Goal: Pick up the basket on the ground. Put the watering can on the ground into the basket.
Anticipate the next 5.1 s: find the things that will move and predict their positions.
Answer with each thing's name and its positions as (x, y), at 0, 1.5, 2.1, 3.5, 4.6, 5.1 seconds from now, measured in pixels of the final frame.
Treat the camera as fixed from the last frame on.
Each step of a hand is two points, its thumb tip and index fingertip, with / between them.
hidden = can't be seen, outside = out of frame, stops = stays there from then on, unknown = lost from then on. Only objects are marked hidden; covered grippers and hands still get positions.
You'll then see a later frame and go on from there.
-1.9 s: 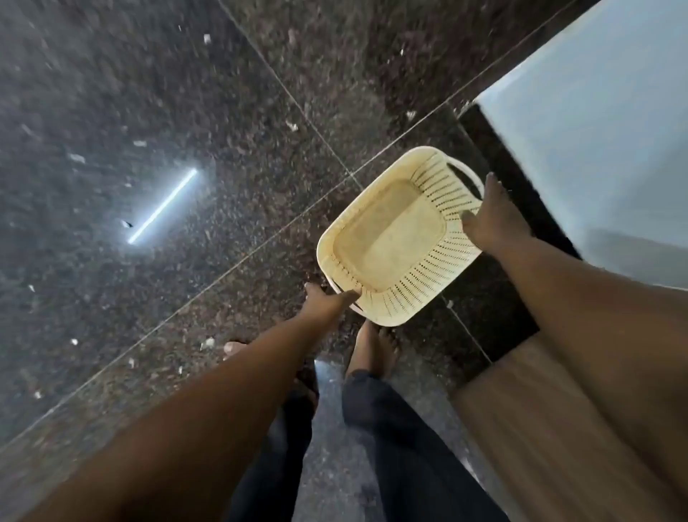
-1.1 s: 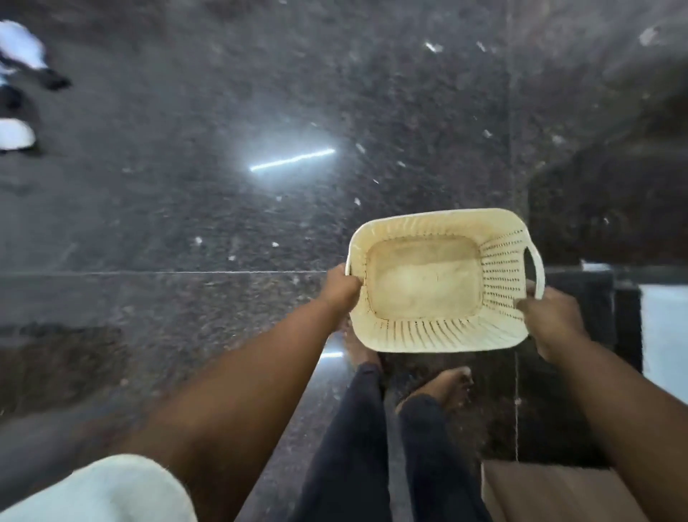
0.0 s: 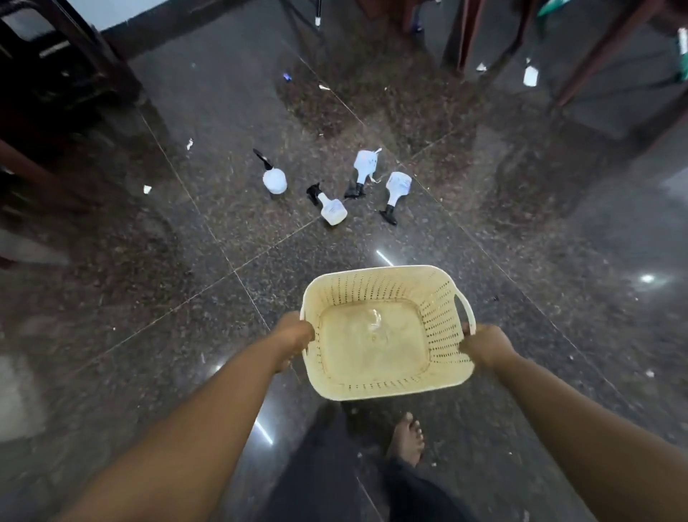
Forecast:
cream plastic basket: (384, 333) (381, 226) stops
white spray bottle with black trigger: (364, 168) (364, 168) (364, 168) (360, 160) (379, 218) (378, 222)
white spray bottle with black trigger: (397, 189) (397, 189) (397, 189) (433, 169) (399, 226) (395, 223)
left hand: (307, 336)/(312, 328) (348, 211)/(347, 212) (356, 204)/(343, 210) (360, 147)/(358, 145) (374, 208)/(381, 208) (366, 195)/(368, 190)
right hand: (463, 349)/(459, 348) (409, 246)/(415, 251) (407, 223)/(415, 243) (420, 176)/(424, 172) (405, 217)/(403, 217) (392, 209)/(405, 205)

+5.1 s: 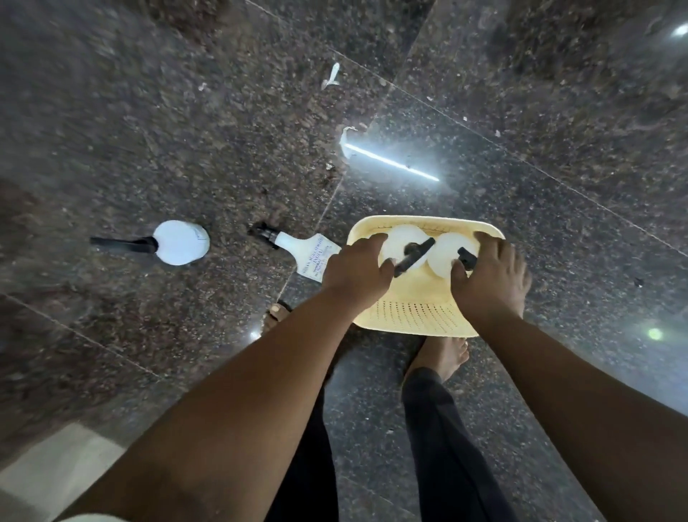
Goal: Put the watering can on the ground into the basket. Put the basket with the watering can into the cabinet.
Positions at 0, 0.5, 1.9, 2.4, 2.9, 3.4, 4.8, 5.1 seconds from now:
cream plastic basket: (421, 278) (421, 278) (421, 278) (421, 278) (421, 278) (421, 278) outside outside
white spray bottle with black trigger: (405, 248) (405, 248) (405, 248) (405, 248) (405, 248) (405, 248) outside outside
white spray bottle with black trigger: (451, 255) (461, 257) (461, 257) (461, 257) (461, 257) (461, 257) outside outside
white spray bottle with black trigger: (307, 254) (291, 245) (463, 341) (437, 298) (426, 292) (433, 292) outside outside
white spray bottle with black trigger: (177, 242) (177, 242) (398, 315) (384, 315) (381, 282) (386, 288) outside outside
left hand: (390, 258)/(383, 229) (96, 244)/(68, 248) (390, 340)/(393, 332) (386, 337)/(389, 324) (382, 277)/(385, 278) (345, 282)/(322, 277) outside outside
right hand: (458, 265)/(478, 237) (270, 260)/(267, 235) (483, 410)/(472, 364) (456, 334)/(443, 314) (441, 320)/(427, 298) (510, 304)/(533, 281) outside outside

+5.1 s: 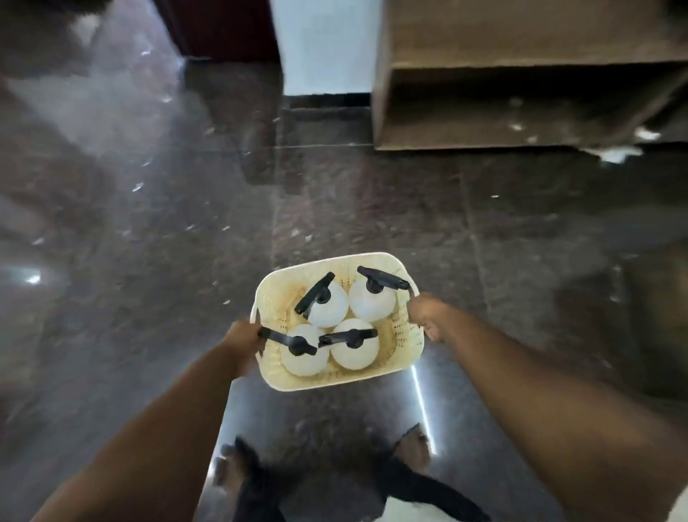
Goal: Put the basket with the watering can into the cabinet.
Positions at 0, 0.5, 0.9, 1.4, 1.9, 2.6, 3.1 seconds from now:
cream plastic basket: (338, 322) (496, 214) (465, 170) (450, 144) (434, 118) (437, 112) (427, 94)
white spray bottle with black trigger: (325, 302) (479, 204) (451, 166) (441, 141) (427, 107) (430, 101) (424, 81)
white spray bottle with black trigger: (372, 297) (525, 206) (483, 162) (464, 140) (449, 111) (451, 105) (440, 79)
white spray bottle with black trigger: (354, 343) (494, 239) (467, 189) (454, 160) (435, 125) (439, 113) (431, 85)
white spray bottle with black trigger: (304, 350) (445, 235) (430, 194) (427, 164) (414, 125) (419, 116) (414, 88)
left hand: (260, 344)/(269, 343) (424, 202)/(427, 204) (413, 165)/(418, 164) (406, 145)/(412, 136) (401, 108)/(401, 102) (427, 140)/(428, 119) (425, 116)/(417, 91)
right hand: (415, 315)/(403, 318) (559, 246)/(550, 240) (513, 191)/(504, 193) (485, 150)/(476, 152) (464, 118)/(460, 115) (434, 135)/(443, 114) (421, 116)/(430, 87)

